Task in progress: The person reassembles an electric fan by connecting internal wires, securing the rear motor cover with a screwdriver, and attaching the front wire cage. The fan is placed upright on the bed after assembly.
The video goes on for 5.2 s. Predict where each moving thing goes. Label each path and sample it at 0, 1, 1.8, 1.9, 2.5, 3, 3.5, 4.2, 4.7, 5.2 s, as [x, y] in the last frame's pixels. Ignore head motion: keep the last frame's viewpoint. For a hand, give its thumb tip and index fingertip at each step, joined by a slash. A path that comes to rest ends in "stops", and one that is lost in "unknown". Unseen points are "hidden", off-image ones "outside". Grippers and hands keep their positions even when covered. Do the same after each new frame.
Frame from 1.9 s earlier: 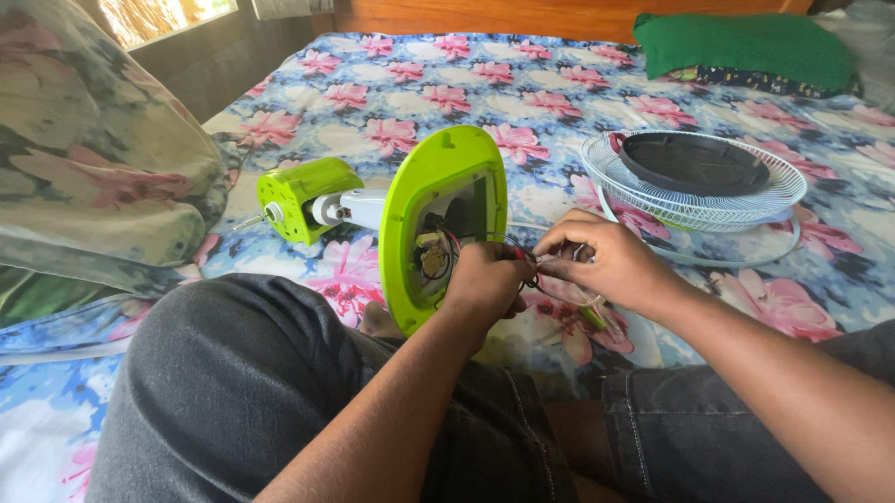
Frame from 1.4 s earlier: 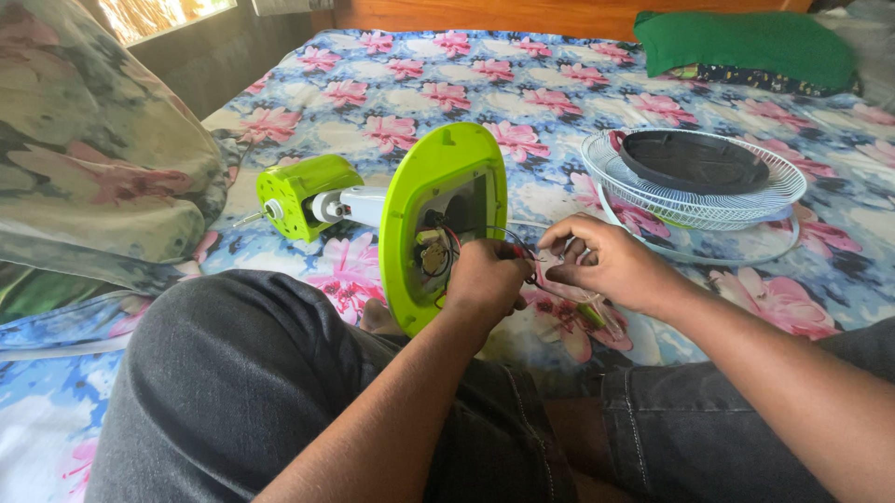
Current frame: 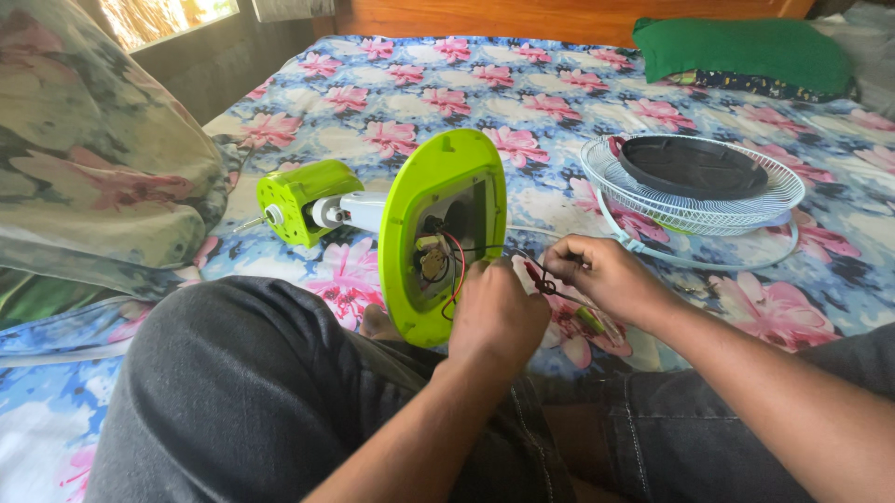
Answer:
white power cord with wire leads: [545, 286] [531, 331] [524, 338] stops
left hand: [530, 293]/[513, 278] [478, 297]/[479, 291] [504, 266]/[504, 270] [509, 264]/[508, 273] [515, 263]/[515, 272] stops
right hand: [548, 264]/[548, 266] [523, 295]/[506, 292] [524, 263]/[522, 269] [523, 258]/[519, 266] [527, 255]/[526, 269] [535, 273]/[526, 252] [540, 237]/[550, 269] [537, 244]/[535, 270] [531, 265]/[530, 270] [536, 272]/[534, 255]

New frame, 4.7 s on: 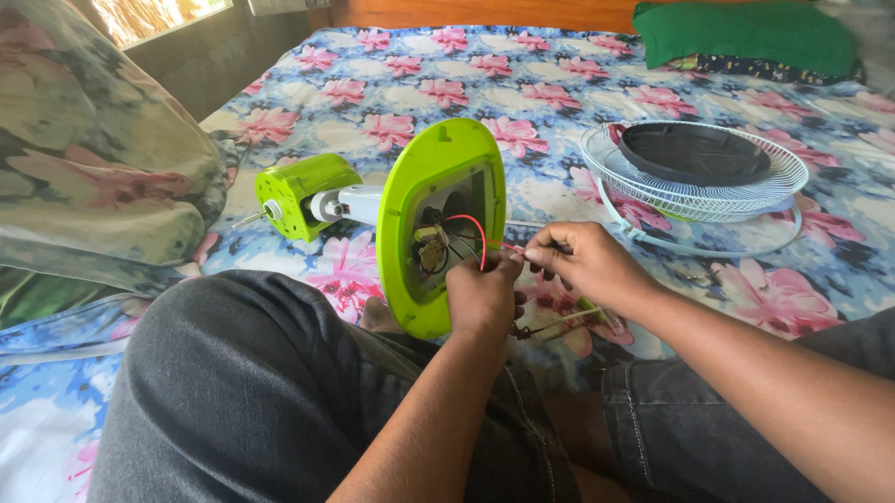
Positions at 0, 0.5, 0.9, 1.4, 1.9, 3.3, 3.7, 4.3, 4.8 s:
left hand: [518, 256]/[514, 263] [517, 254]/[518, 257] [518, 257]/[520, 261] [516, 256]/[517, 257] [511, 289]/[515, 299] [487, 274]/[473, 276] [495, 274]/[488, 285] [498, 279]/[493, 278] [483, 261]/[491, 278]
right hand: [530, 256]/[529, 261] [535, 263]/[533, 246] [538, 245]/[544, 268] [533, 257]/[536, 247] [542, 247]/[536, 254] [519, 264]/[509, 276] [510, 258]/[509, 266] [534, 242]/[529, 241] [508, 211]/[513, 201]

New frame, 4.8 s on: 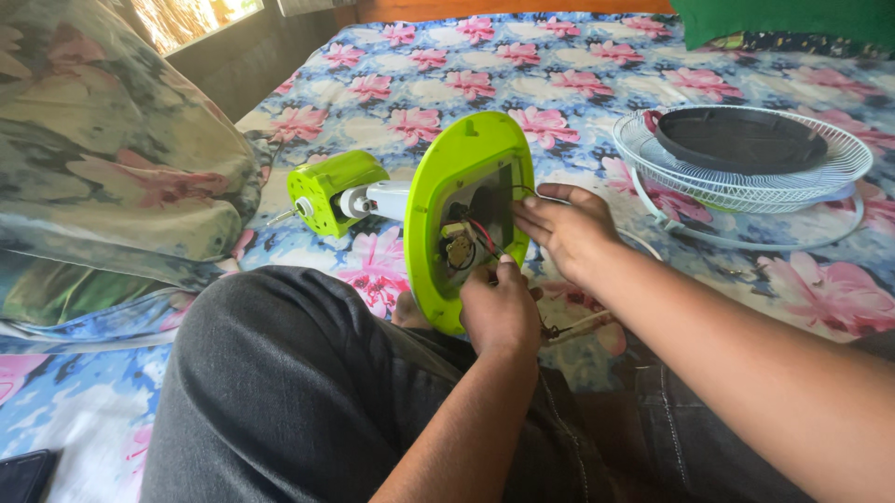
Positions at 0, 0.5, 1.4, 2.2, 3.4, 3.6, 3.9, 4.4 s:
left hand: [508, 252]/[515, 270] [507, 253]/[507, 274] [500, 257]/[504, 280] [505, 264]/[507, 277] [501, 267]/[504, 280] [500, 269]/[503, 280] [498, 264]/[506, 279] [509, 268]/[494, 266]
right hand: [533, 201]/[539, 191] [478, 214]/[475, 214] [496, 196]/[499, 179] [480, 215]/[480, 207] [493, 193]/[489, 196] [477, 203]/[478, 203] [557, 196]/[548, 198] [778, 164]/[774, 151]

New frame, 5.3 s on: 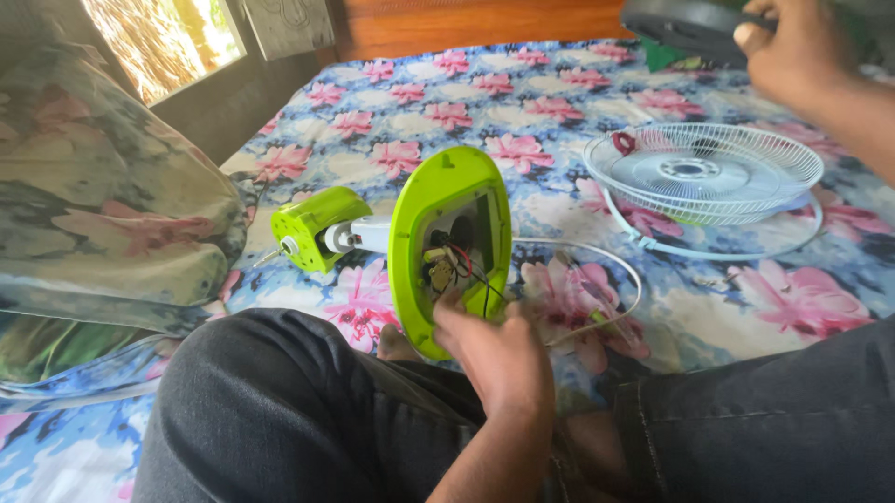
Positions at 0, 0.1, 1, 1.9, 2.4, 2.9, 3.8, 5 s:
round black base cover: [706, 28] [719, 24] [401, 173] [483, 181] [498, 184] [501, 190] [505, 233] [473, 252]
white power cord with wire leads: [557, 341] [557, 341] [551, 344] [632, 219] [631, 214] [636, 222] [619, 244] [562, 268]
left hand: [515, 304]/[452, 289] [528, 261]/[453, 218] [273, 137]/[248, 105] [310, 204]/[325, 191] [332, 192]/[337, 185] [342, 194]/[325, 190] [419, 266]/[369, 250] [447, 289]/[387, 270]
right hand: [748, 35]/[760, 22] outside [574, 349]/[558, 334] [590, 175]/[574, 178] [593, 172]/[579, 174] [588, 187]/[570, 189] [574, 204]/[566, 201] [521, 218]/[511, 219]

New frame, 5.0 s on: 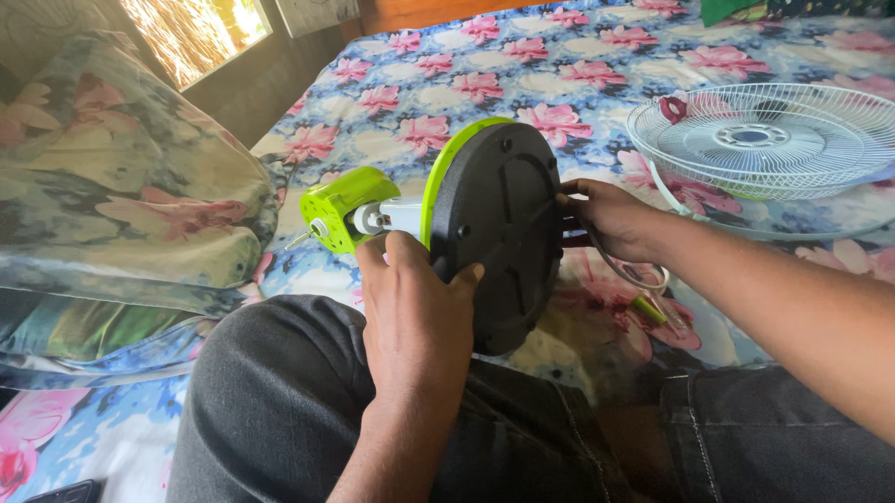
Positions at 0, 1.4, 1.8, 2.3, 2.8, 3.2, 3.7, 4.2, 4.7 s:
green and white fan body: [420, 217] [379, 192] [332, 285] [314, 285] [313, 305] [307, 301] [300, 295] [293, 289] [287, 284]
round black base cover: [503, 238] [476, 210] [425, 165] [404, 161] [404, 179] stops
white power cord with wire leads: [601, 251] [586, 253] [584, 243] [576, 254] [637, 293] stops
left hand: [476, 274]/[413, 254] [406, 190]/[387, 224] [285, 85]/[278, 178] [251, 82]/[280, 156] [319, 155]/[248, 94] [309, 140]/[268, 88] [303, 118]/[277, 78] [297, 120]/[273, 86] [292, 122]/[304, 137]
right hand: [557, 198]/[546, 199] [554, 187]/[530, 209] [534, 154]/[513, 186] [514, 145]/[497, 180] [510, 177]/[527, 102] [511, 190]/[527, 117] [511, 192]/[528, 124] [512, 190]/[531, 119] [508, 181]/[496, 186]

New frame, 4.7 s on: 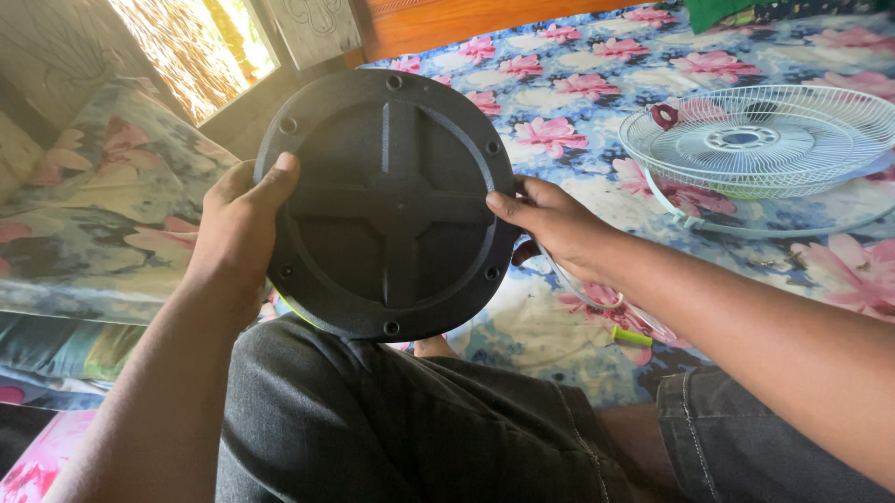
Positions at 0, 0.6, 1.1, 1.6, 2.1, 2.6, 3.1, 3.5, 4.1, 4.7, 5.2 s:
green and white fan body: [282, 302] [318, 156] [385, 209] [443, 222] [441, 225] [435, 225] [429, 230] stops
round black base cover: [392, 205] [428, 209] [484, 235] [522, 232] [526, 233] [519, 229] stops
small metal screw: hidden hidden hidden hidden hidden [516, 220] [481, 237] [482, 236] [480, 226] stops
left hand: [287, 158]/[301, 169] [370, 192]/[353, 185] [448, 257]/[436, 214] [509, 256]/[471, 227] [518, 269]/[482, 229] [514, 252]/[481, 226] [508, 260]/[475, 235] [506, 260]/[473, 231] [489, 230]/[472, 234] [490, 226]/[470, 225] [493, 224]/[470, 221]
right hand: [491, 197]/[484, 202] [515, 206]/[510, 183] [554, 213]/[536, 188] [735, 200]/[725, 199] [799, 291]/[814, 292] [546, 219]/[540, 220] [498, 234]/[503, 228] [506, 231]/[502, 235] [533, 227]/[527, 229] [723, 353]/[718, 337] [602, 243]/[610, 225]

